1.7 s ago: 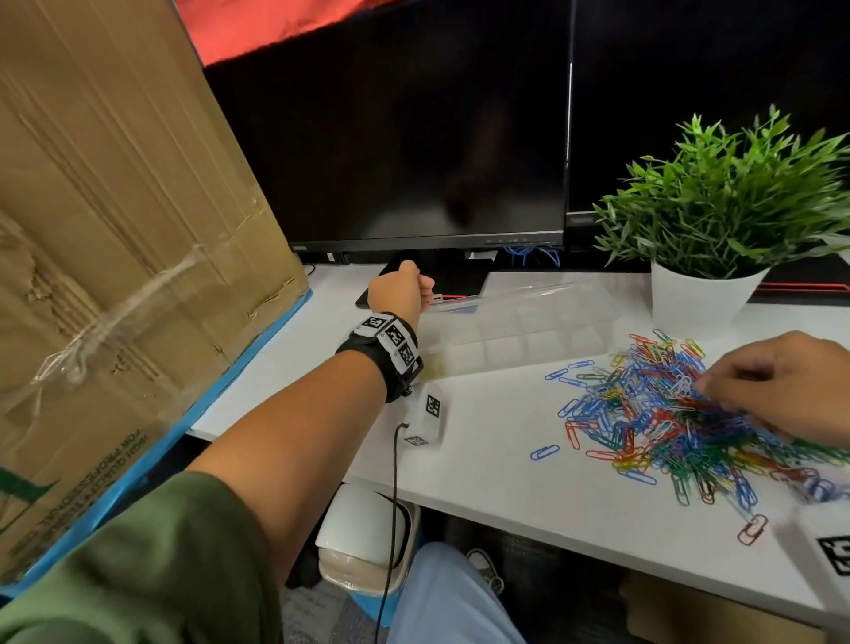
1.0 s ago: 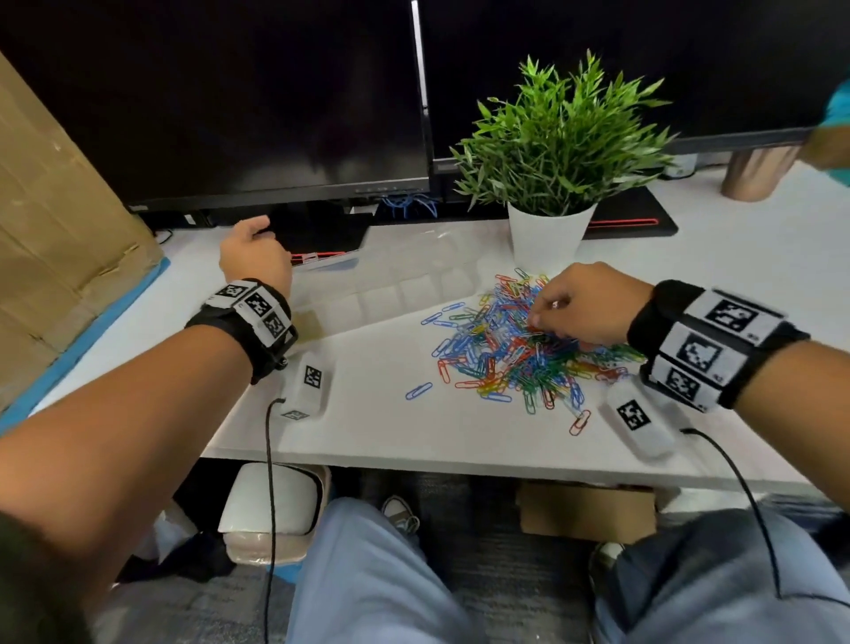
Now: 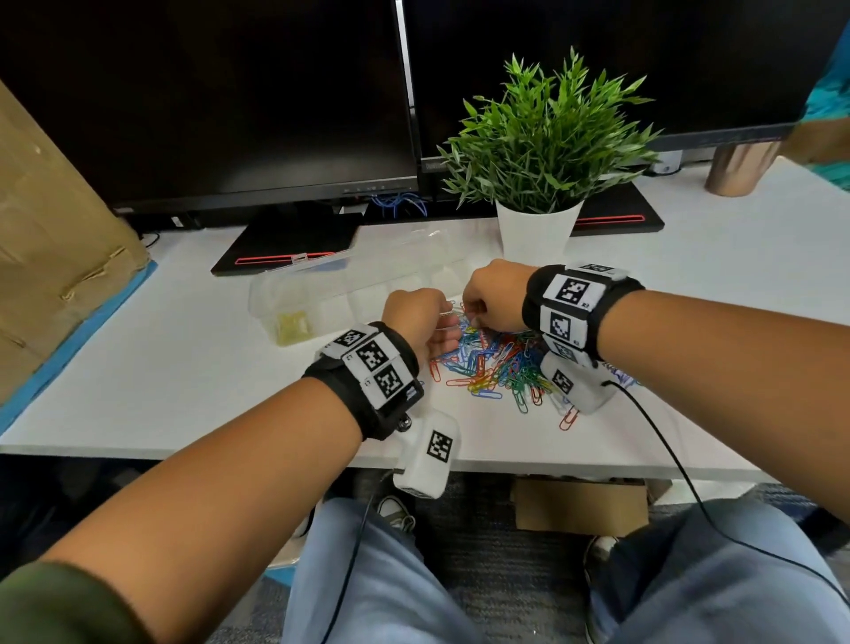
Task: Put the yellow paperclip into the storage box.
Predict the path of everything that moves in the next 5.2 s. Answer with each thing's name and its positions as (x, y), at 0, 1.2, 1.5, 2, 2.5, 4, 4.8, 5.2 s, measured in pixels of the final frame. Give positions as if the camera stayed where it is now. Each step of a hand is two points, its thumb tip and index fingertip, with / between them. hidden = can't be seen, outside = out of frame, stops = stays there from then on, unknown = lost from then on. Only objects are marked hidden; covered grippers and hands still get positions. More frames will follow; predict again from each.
bunch of yellow paperclips: hidden hidden hidden (439, 328) (418, 349) (440, 367) (433, 357) (429, 353)
left hand: (445, 309)/(452, 309) (453, 313)/(460, 315) (454, 311)/(462, 313) (433, 312)/(449, 300) (406, 348)/(426, 316) (443, 328)/(452, 326) (452, 317)/(456, 315) (430, 316)/(445, 318)
right hand: (474, 315)/(475, 317) (486, 327)/(497, 328) (486, 303)/(495, 312) (462, 318)/(465, 322) (480, 378)/(473, 379) (491, 347)/(491, 352) (484, 314)/(492, 329) (476, 348)/(486, 347)

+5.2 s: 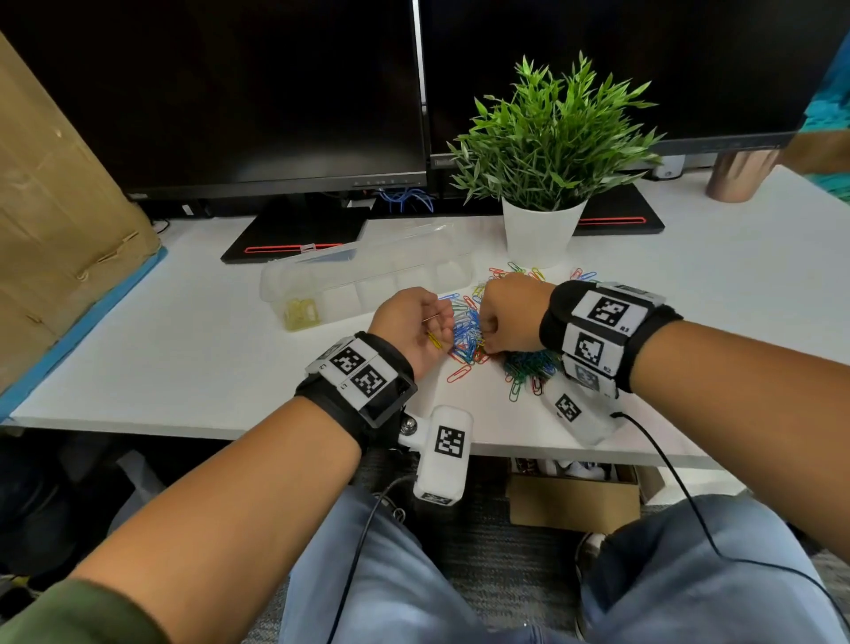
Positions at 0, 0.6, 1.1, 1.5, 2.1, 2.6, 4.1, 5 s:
bunch of yellow paperclips: (434, 341) (466, 328) (491, 335) (496, 336) (500, 335) (499, 335) (501, 327) (499, 336)
left hand: (436, 306)/(450, 308) (473, 305)/(493, 304) (503, 316)/(512, 302) (509, 306)/(522, 301) (510, 304)/(528, 299) (509, 302)/(525, 299) (509, 283)/(517, 289) (499, 297)/(516, 305)
right hand: (479, 337)/(489, 337) (523, 315)/(528, 324) (570, 356)/(573, 350) (571, 328)/(575, 334) (569, 343)/(570, 340) (571, 329)/(581, 338) (518, 291)/(516, 291) (538, 279)/(521, 284)

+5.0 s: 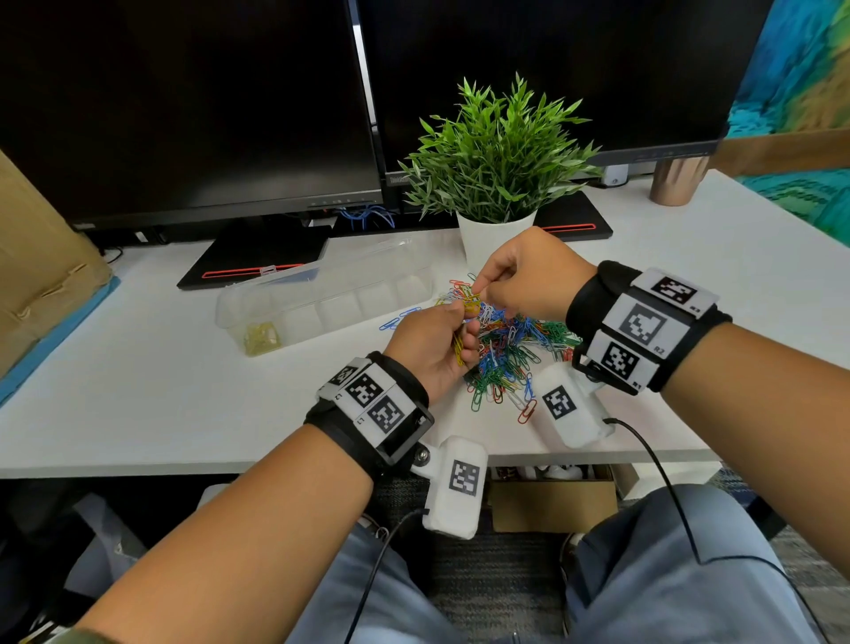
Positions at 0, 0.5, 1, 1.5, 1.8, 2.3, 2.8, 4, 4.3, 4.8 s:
bunch of yellow paperclips: (458, 348) (463, 345) (460, 337) (440, 341) (444, 345) (450, 352) (451, 356) (453, 354) (455, 354) (461, 344)
left hand: (456, 309)/(472, 316) (472, 291)/(483, 307) (462, 308)/(476, 309) (446, 321)/(459, 309) (471, 340)/(492, 330) (456, 352)/(473, 342) (464, 338)/(483, 334) (463, 338)/(483, 335) (465, 336)/(486, 333) (466, 326)/(484, 326)
right hand: (491, 289)/(474, 296) (485, 284)/(474, 294) (478, 300)/(474, 304) (517, 376)/(512, 375) (526, 352)/(519, 357) (518, 361)/(522, 359) (519, 354)/(535, 352) (523, 350)/(539, 355) (522, 360)/(542, 357) (496, 316)/(500, 320)

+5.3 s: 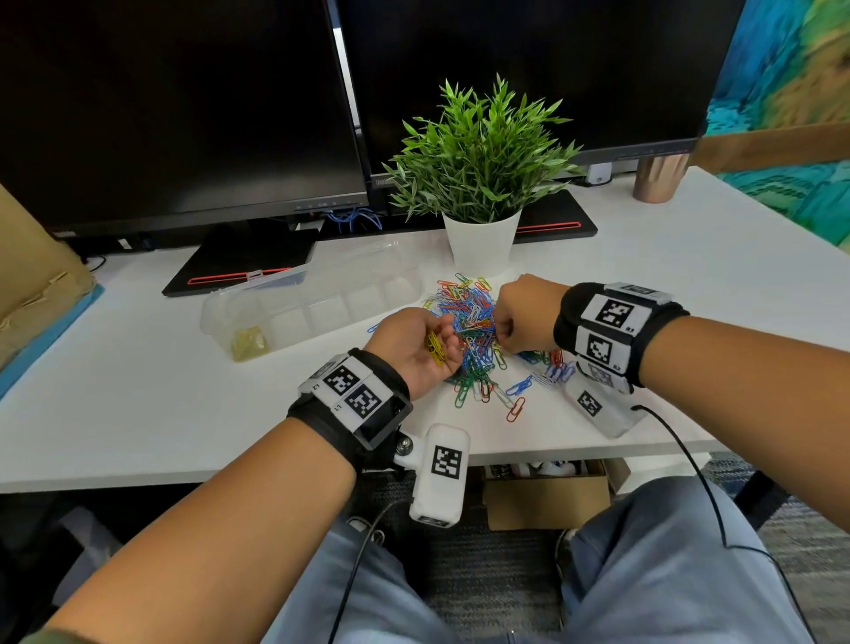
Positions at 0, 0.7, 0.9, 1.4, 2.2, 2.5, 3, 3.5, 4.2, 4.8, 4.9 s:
bunch of yellow paperclips: (436, 348) (438, 350) (446, 345) (413, 342) (422, 342) (417, 344) (421, 340) (460, 334) (442, 340) (457, 338) (466, 337)
left hand: (442, 331)/(457, 321) (446, 335)/(460, 327) (454, 323)/(467, 321) (418, 328)/(431, 316) (431, 324)/(443, 318) (421, 326)/(437, 319) (431, 320)/(441, 312) (468, 308)/(480, 306) (459, 321)/(466, 318) (470, 321)/(479, 313) (479, 321)/(489, 316)
right hand: (502, 342)/(506, 345) (493, 339)/(523, 332) (470, 316)/(497, 317) (508, 325)/(497, 335) (507, 317)/(512, 324) (510, 324)/(515, 326) (504, 329)/(512, 328) (482, 309)/(482, 316) (525, 323)/(522, 316) (525, 298)/(535, 309) (520, 299)/(527, 311)

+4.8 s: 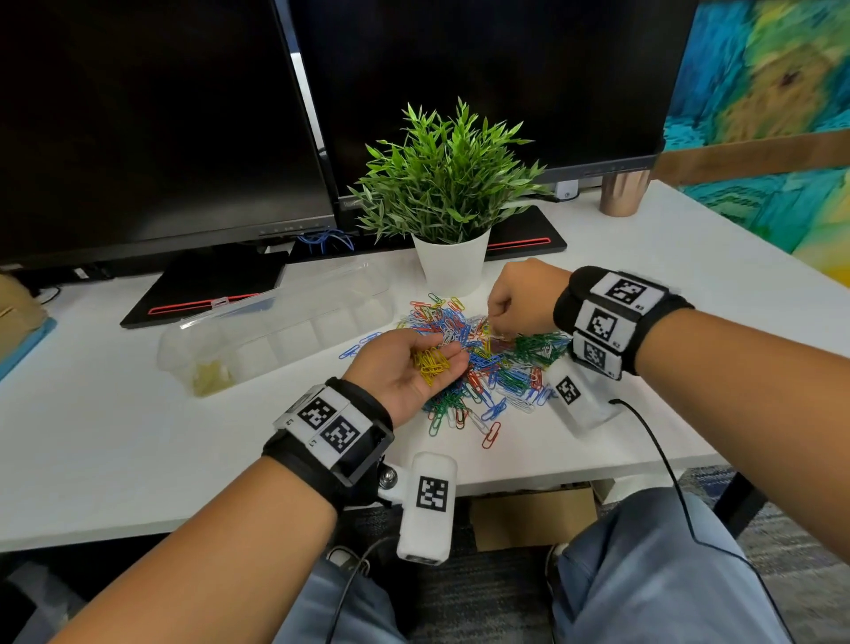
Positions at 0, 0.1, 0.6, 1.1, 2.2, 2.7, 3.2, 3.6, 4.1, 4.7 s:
bunch of yellow paperclips: (429, 363) (438, 361) (448, 367) (445, 367) (431, 366) (436, 367) (435, 368) (451, 365) (427, 368) (427, 369)
left hand: (442, 345)/(451, 336) (450, 345)/(461, 338) (464, 345)/(469, 341) (457, 334)/(462, 341) (441, 345)/(454, 338) (444, 347)/(459, 339) (444, 348)/(456, 340) (455, 341)/(468, 338) (435, 348)/(448, 341) (435, 348)/(447, 342)
right hand: (496, 319)/(507, 330) (491, 320)/(499, 332) (480, 327)/(472, 333) (479, 308)/(466, 316) (553, 354)/(550, 353) (539, 358)/(552, 349) (532, 358)/(561, 353) (483, 337)/(478, 340) (484, 350)/(490, 353) (482, 331)/(490, 338)

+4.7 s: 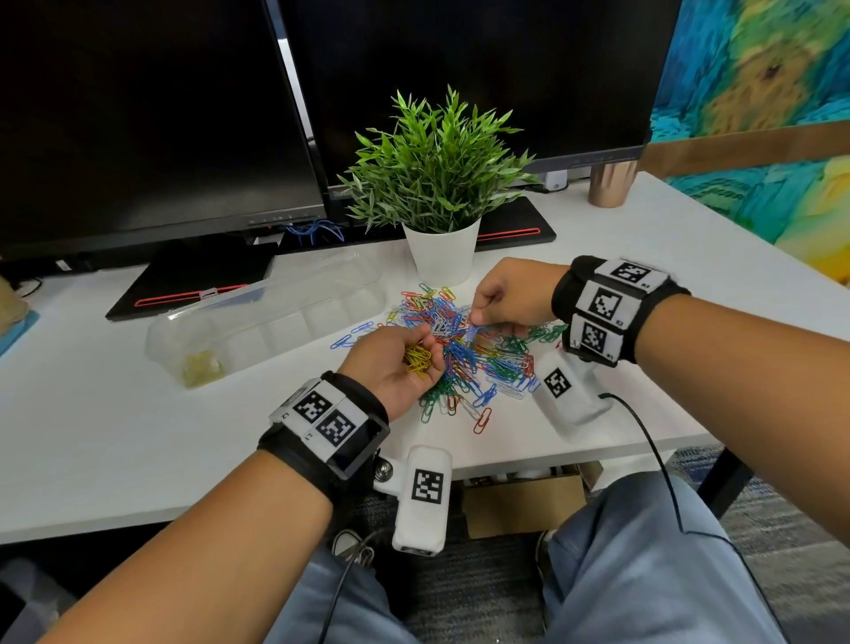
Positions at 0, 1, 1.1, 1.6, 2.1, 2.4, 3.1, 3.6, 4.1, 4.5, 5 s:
left hand: (426, 336)/(438, 330) (432, 338)/(444, 330) (438, 335)/(447, 328) (430, 322)/(432, 324) (428, 328)/(437, 324) (428, 331)/(438, 326) (433, 338)/(442, 331) (446, 337)/(442, 331) (437, 337)/(442, 329) (441, 316)/(449, 325) (435, 330)/(441, 327)
right hand: (473, 319)/(481, 326) (459, 315)/(463, 326) (449, 316)/(451, 325) (486, 336)/(497, 332) (492, 318)/(501, 326) (491, 340)/(498, 335) (477, 336)/(492, 332) (484, 348)/(479, 349) (495, 352)/(497, 350) (468, 314)/(467, 317) (521, 319)/(519, 324)

